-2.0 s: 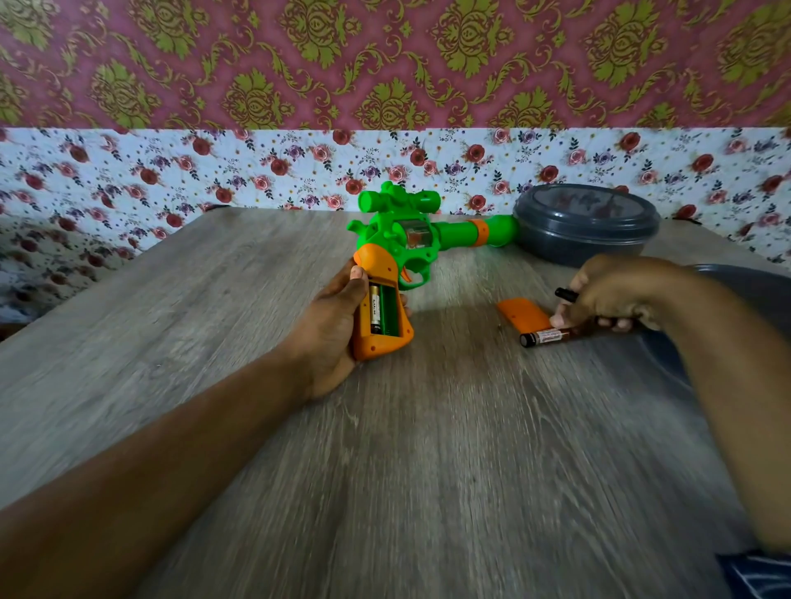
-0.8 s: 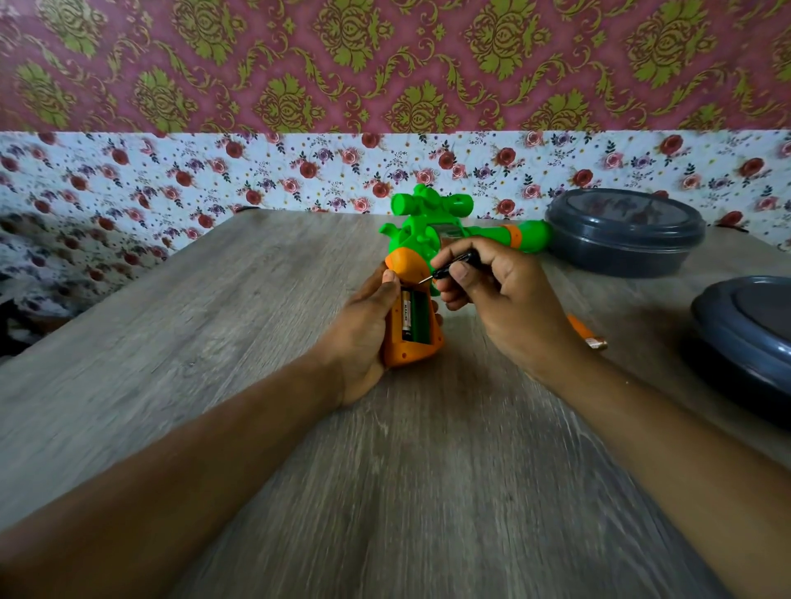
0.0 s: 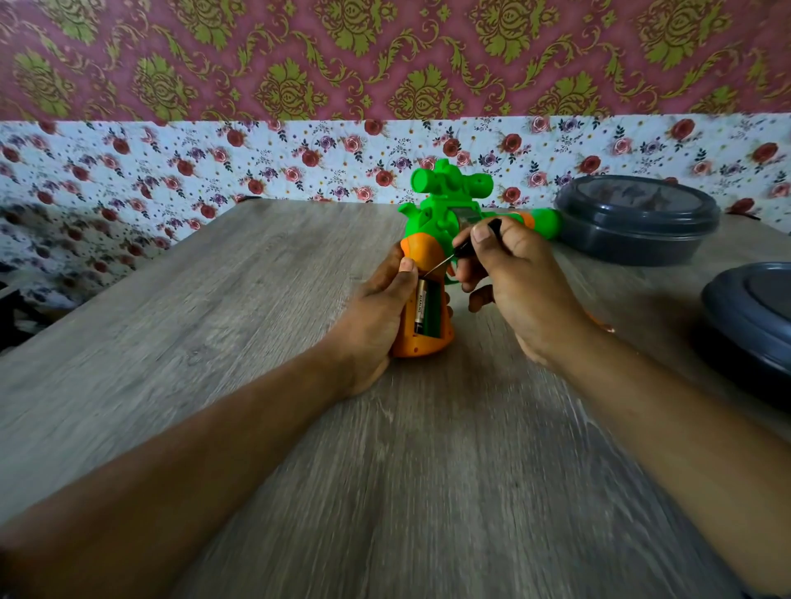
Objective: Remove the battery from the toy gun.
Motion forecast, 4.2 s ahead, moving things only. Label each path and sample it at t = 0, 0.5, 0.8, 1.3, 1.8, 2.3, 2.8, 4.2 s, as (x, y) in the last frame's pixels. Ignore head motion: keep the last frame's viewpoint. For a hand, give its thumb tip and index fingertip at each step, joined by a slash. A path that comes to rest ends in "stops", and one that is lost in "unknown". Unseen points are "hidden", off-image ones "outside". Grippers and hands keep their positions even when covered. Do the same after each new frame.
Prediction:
left hand: (412, 258)/(422, 237) (410, 259)/(428, 243) (413, 259)/(424, 238) (422, 264)/(418, 242) (423, 271)/(431, 242) (424, 272)/(432, 243) (425, 269)/(422, 243) (420, 263)/(426, 247)
right hand: (475, 221)/(456, 242) (436, 252)/(426, 261) (472, 227)/(457, 243) (476, 225)/(459, 245) (478, 215)/(459, 232) (468, 230)/(451, 243) (483, 230)/(464, 245) (435, 282)/(445, 279)

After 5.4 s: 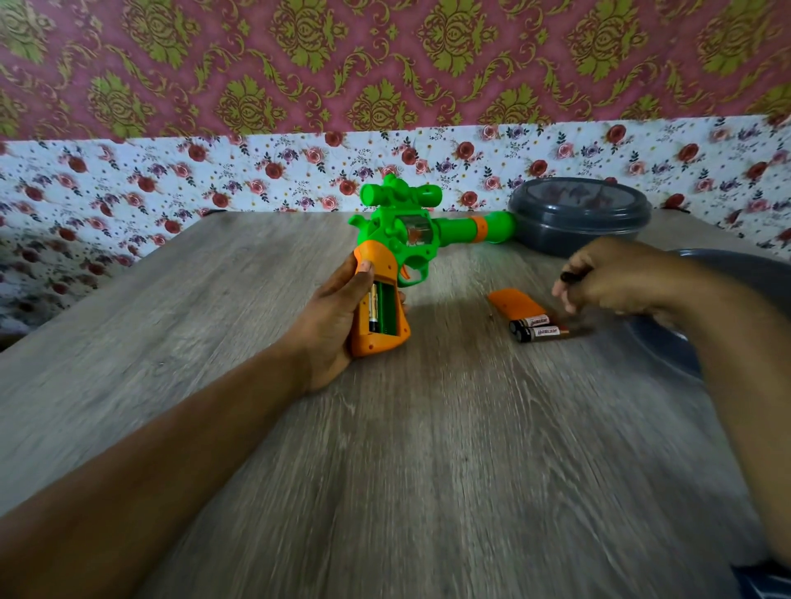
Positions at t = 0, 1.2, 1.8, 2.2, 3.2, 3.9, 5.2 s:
green and orange toy gun: (405, 243) (394, 226) (394, 235) (397, 234) (388, 244) (398, 245) (398, 258)
small black screwdriver: (572, 277) (404, 245) (413, 250) (402, 257) (425, 242) (512, 349) (451, 346)
AA battery: (373, 305) (373, 305) (373, 305) (373, 305) (373, 305) (495, 375) (555, 338)
left hand: (372, 264)/(384, 252) (366, 262)/(386, 249) (363, 263)/(388, 252) (365, 262)/(387, 252) (371, 261)/(391, 255) (371, 262)/(384, 252) (384, 279)/(384, 296)
right hand: (566, 303)/(554, 304) (399, 234)/(386, 235) (403, 247)/(393, 252) (392, 255)/(379, 258) (420, 219)/(407, 237) (488, 386)/(473, 379) (450, 355)/(434, 348)

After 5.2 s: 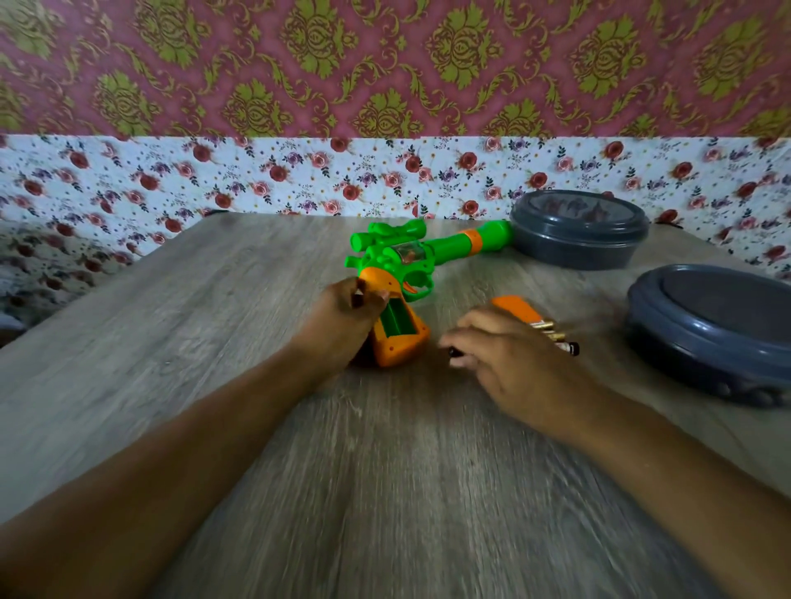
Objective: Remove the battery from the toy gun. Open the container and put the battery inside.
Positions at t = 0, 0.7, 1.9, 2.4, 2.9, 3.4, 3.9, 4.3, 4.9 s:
small black screwdriver: (456, 352) (444, 372) hidden (441, 371) stops
translucent gray round container: (577, 243) (577, 243) (576, 238) (568, 209) (329, 263) (192, 357) (176, 355) (193, 346) (189, 329)
round gray container lid: (578, 214) (578, 214) (590, 197) (580, 161) (323, 192) (178, 291) (191, 282) (207, 280) (148, 247)
left hand: (390, 285)/(390, 301) (371, 293)/(367, 303) (541, 241)/(552, 235) (514, 200)/(526, 196) (233, 226)/(241, 235) (133, 368)/(134, 360) (164, 392)/outside (205, 381)/(51, 259) (209, 381)/(26, 262)
right hand: (455, 361)/(438, 354) (476, 355)/(429, 347) (592, 238)/(575, 205) (612, 213)/(591, 187) (437, 259)/(401, 236) (296, 281)/(252, 277) (119, 369)/(142, 278) (139, 349)/(185, 312) (126, 265)/(151, 235)

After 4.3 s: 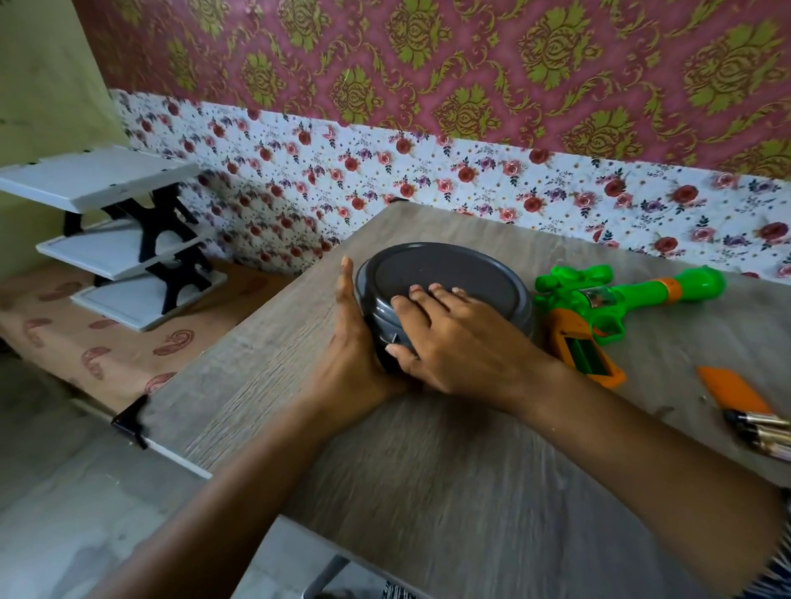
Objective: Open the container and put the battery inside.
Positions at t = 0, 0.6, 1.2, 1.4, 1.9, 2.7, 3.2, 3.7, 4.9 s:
AA battery: (758, 420) hidden hidden hidden hidden (767, 420) (768, 432) (762, 441) (466, 306)
AA battery: (769, 435) hidden hidden hidden hidden (765, 429) (768, 440) (762, 452) (466, 311)
AA battery: (776, 450) hidden hidden hidden hidden (771, 440) (775, 450) (769, 464) (469, 315)
translucent gray round container: (426, 346) (434, 335) (440, 330) stops
round gray container lid: (442, 290) (413, 256) (416, 251) (418, 250) (436, 252) stops
left hand: (429, 378)/(347, 253) (436, 380)/(345, 259) (441, 387)/(355, 259) (445, 390)/(353, 257) (458, 405)/(370, 256) outside/(762, 446) outside/(771, 455) outside/(762, 464) (440, 344)/(379, 262)
right hand: (397, 342)/(419, 312) (416, 279)/(421, 249) (442, 267)/(421, 228) (447, 265)/(425, 224) (543, 299)/(513, 262) (768, 449)/(749, 406) (758, 454)/(734, 412) outside/(750, 421) (453, 322)/(452, 307)

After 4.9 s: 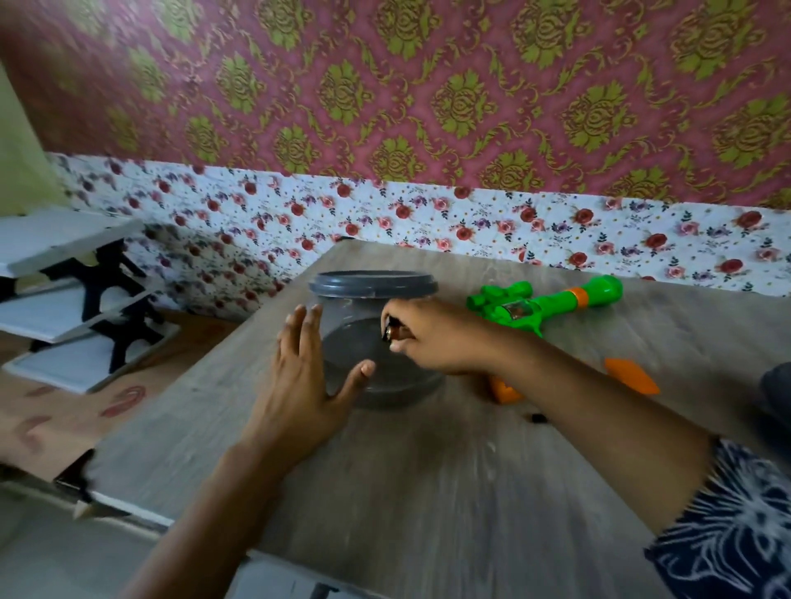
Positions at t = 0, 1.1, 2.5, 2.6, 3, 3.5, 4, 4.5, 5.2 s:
AA battery: (395, 327) (377, 361) hidden hidden hidden hidden hidden hidden hidden
translucent gray round container: (374, 352) (374, 352) (377, 372) (377, 373) (376, 376) (376, 375) (386, 381) (384, 380) (456, 356)
round gray container lid: (373, 284) (362, 284) (374, 317) (374, 317) (375, 319) (372, 320) (376, 320) (375, 323) (457, 319)
left hand: (373, 363)/(317, 297) (369, 368)/(320, 304) (382, 397)/(328, 315) (383, 396)/(328, 318) (380, 401)/(332, 327) (390, 387)/(329, 310) (345, 298)/(284, 291) (317, 314)/(302, 311) (380, 272)/(394, 306)
right hand: (387, 344)/(386, 330) (381, 297)/(372, 270) (408, 308)/(411, 274) (410, 310)/(414, 283) (427, 311)/(423, 285) (421, 312)/(425, 288) (386, 301)/(407, 290) (405, 301)/(413, 281) (528, 246)/(531, 315)

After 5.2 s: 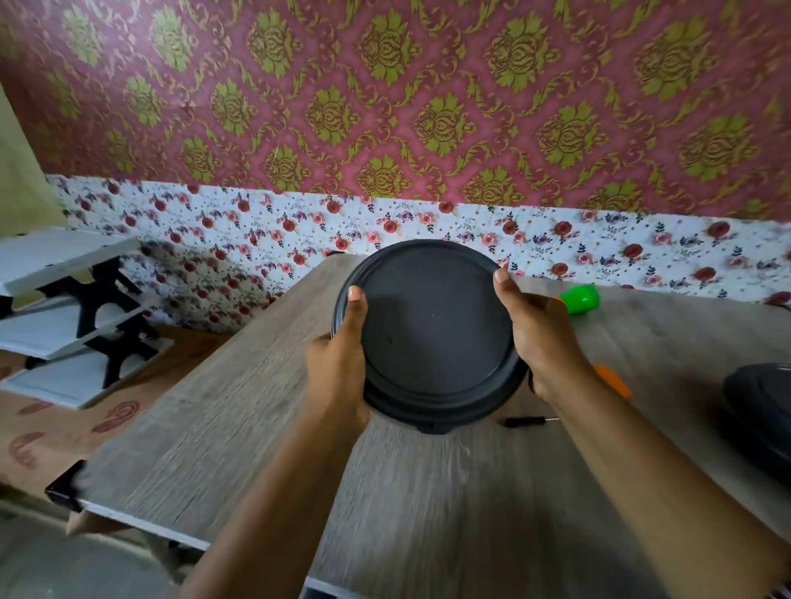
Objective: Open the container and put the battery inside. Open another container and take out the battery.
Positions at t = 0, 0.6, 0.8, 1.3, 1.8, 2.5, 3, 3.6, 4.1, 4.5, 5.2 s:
translucent gray round container: (431, 364) (493, 384) (518, 383) (634, 347) (752, 312) (750, 339) stops
round gray container lid: (431, 329) (494, 356) (519, 352) (642, 292) (760, 265) (757, 308) stops
dark blue-gray lidded container: (761, 414) (761, 414) (761, 414) (761, 414) (761, 414) (761, 414) (761, 414) outside outside outside outside
left hand: (357, 285)/(372, 317) (439, 286)/(445, 309) (458, 282)/(452, 312) (584, 268)/(585, 289) (718, 260)/(707, 294) (709, 307)/(719, 314) (771, 341)/(738, 330) outside/(725, 371) (690, 392)/(685, 376) (726, 384)/(738, 395) outside/(705, 366)
right hand: (494, 259)/(500, 324) (561, 300)/(530, 316) (583, 288)/(551, 308) (736, 295)/(696, 313) outside outside outside outside outside (745, 474)/outside outside

